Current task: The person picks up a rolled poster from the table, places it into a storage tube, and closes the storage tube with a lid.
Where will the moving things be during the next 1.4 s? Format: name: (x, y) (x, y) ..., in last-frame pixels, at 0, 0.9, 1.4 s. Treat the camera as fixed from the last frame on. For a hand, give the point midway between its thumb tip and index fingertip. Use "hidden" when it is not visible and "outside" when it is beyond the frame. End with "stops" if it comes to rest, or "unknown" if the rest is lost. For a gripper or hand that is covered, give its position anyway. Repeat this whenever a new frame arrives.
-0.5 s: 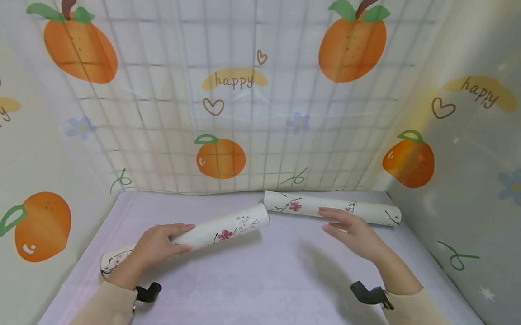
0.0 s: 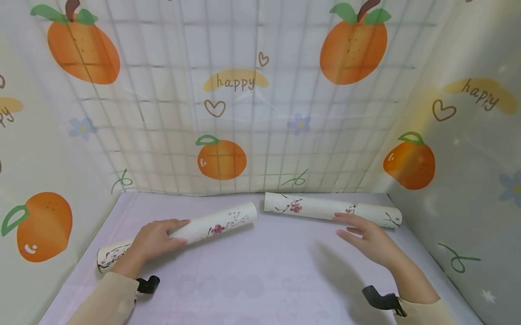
white tube with plum blossom print: (179, 236) (181, 221) (183, 213)
left hand: (208, 228) (209, 216) (209, 210)

